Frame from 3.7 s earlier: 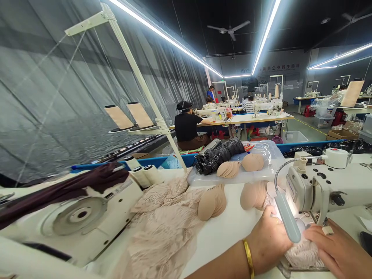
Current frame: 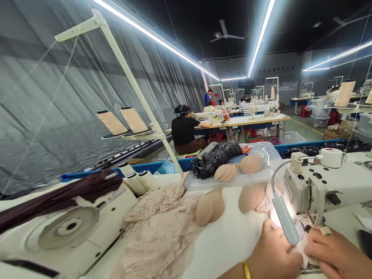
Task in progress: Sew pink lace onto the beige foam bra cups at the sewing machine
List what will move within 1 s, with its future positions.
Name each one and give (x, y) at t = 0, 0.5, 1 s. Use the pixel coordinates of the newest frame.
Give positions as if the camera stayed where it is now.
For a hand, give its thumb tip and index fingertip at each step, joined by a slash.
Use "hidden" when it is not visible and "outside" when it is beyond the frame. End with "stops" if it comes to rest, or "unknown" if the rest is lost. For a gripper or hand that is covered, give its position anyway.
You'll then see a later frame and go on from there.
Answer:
beige bra cup with pink lace: (300, 245) (300, 249) (275, 203)
right hand: (319, 254)/(313, 262) (312, 248)/(306, 255) (310, 241)/(300, 242)

